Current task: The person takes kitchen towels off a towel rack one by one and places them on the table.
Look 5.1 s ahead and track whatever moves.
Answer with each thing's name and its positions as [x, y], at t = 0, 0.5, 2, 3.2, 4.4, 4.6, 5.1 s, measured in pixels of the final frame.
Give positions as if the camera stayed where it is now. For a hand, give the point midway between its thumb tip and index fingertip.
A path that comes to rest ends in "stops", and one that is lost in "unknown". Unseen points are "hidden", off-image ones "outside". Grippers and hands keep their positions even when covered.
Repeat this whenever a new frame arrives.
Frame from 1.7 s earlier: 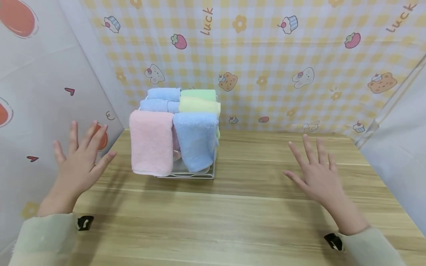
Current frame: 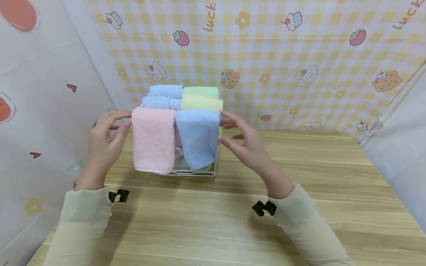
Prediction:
light blue towel: [198, 137] [198, 137] [197, 136] [198, 133] [243, 118] [246, 119] [259, 125]
left hand: [126, 117] [127, 116] [131, 113] stops
right hand: [217, 125] [213, 123] [207, 115] [212, 109] [265, 87] [271, 88] [280, 97]

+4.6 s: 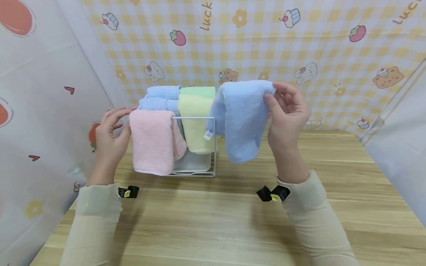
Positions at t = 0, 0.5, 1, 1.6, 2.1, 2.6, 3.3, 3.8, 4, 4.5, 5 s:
light blue towel: [244, 119] [254, 123] [250, 144] [240, 151] [240, 147] stops
right hand: [267, 87] [278, 96] [262, 117] [254, 127] [254, 125] [252, 126] [248, 130] [245, 135] [245, 136] [251, 135] [256, 134]

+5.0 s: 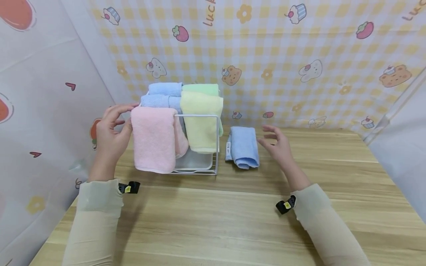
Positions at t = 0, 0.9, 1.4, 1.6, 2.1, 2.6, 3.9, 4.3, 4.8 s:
pink towel: [154, 140] [154, 140] [154, 140] [154, 140] [154, 140] [154, 139] [183, 131] [192, 125] [206, 118]
right hand: [259, 133] [213, 140] [178, 134] [172, 128] [166, 122] [156, 120] [193, 114] [205, 109] [224, 102]

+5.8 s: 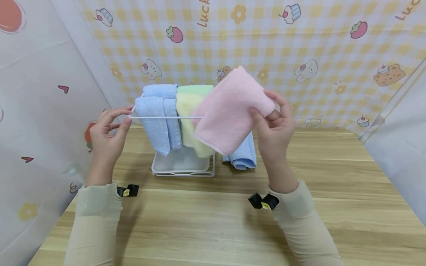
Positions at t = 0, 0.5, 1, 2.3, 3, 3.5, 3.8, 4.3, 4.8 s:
pink towel: [232, 110] [250, 112] [264, 128] [264, 142] [265, 143] stops
right hand: [256, 100] [270, 101] [280, 109] [267, 127] [267, 130] [267, 132] [268, 134] [275, 137] [281, 134]

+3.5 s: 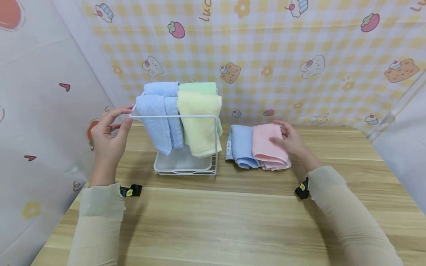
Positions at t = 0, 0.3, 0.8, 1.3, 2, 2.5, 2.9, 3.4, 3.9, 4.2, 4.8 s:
right hand: [271, 130] [272, 133] [279, 135] [286, 133] [258, 121] [226, 109] [214, 102] [207, 102] [204, 103] stops

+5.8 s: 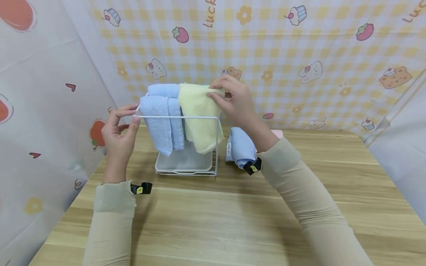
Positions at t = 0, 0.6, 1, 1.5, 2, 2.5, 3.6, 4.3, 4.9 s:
pale yellow towel: [201, 117] [205, 111] [209, 108] [216, 102] [227, 100] [245, 102] [292, 154] [323, 171] [315, 164]
right hand: [206, 91] [214, 89] [224, 89] [239, 88] [255, 89] [273, 89] [310, 130] [344, 145] [332, 141]

